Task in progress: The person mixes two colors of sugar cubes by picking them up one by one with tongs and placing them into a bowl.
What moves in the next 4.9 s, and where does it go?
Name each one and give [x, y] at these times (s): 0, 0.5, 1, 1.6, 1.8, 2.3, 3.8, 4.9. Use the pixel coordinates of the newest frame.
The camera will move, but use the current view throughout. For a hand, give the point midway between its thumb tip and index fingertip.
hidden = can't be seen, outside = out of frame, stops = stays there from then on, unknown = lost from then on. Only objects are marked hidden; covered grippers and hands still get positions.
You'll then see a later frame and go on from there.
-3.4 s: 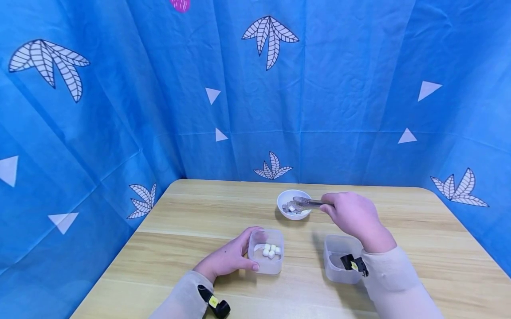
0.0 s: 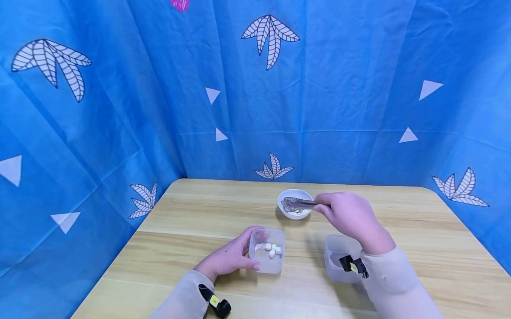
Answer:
metal tongs: [303, 204] [309, 203] [300, 208] [283, 237] [280, 240] [279, 239] [282, 225] [318, 201]
right hand: [312, 209] [318, 208] [308, 211] [291, 238] [287, 244] [286, 243] [291, 228] [324, 206]

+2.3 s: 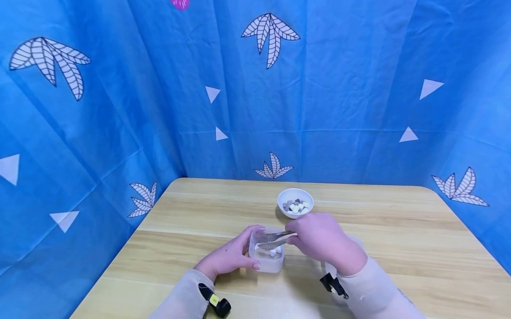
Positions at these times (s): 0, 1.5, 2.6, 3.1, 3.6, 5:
metal tongs: [279, 238] [282, 224] [318, 200] [312, 201] [293, 226] [283, 231]
right hand: [286, 243] [291, 228] [324, 206] [320, 206] [301, 224] [284, 235]

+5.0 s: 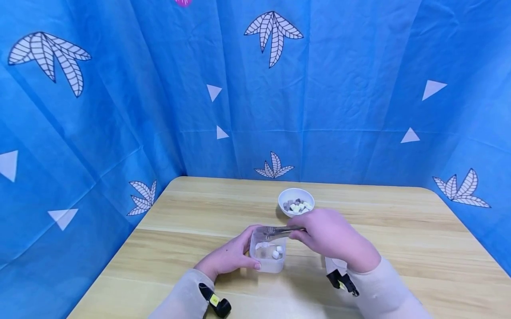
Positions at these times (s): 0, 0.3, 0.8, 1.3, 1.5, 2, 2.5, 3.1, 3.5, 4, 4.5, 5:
metal tongs: [284, 231] [284, 208] [300, 202] [302, 200] [298, 208] [289, 237] [280, 247] [277, 249] [282, 233] [295, 202] [311, 198] [305, 199]
white sugar cube: [268, 237] [267, 213] hidden hidden hidden hidden hidden hidden hidden hidden hidden hidden
right hand: [286, 235] [292, 215] [305, 210] [308, 209] [307, 211] [296, 235] [285, 250] [284, 252] [286, 239] [304, 210] [317, 204] [313, 206]

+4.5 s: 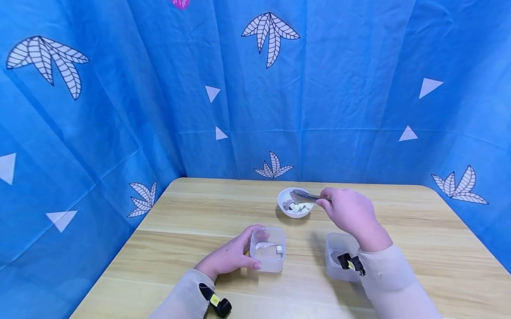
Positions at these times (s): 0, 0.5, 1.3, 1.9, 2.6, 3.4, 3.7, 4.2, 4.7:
metal tongs: [310, 197] [304, 198] [286, 236] [278, 242] [287, 220] [316, 196] [317, 198] [349, 188] hidden
white sugar cube: [279, 249] [279, 249] hidden hidden [274, 227] hidden hidden hidden hidden
right hand: [316, 203] [312, 204] [291, 234] [283, 236] [295, 220] [324, 200] [327, 201] [358, 196] unknown

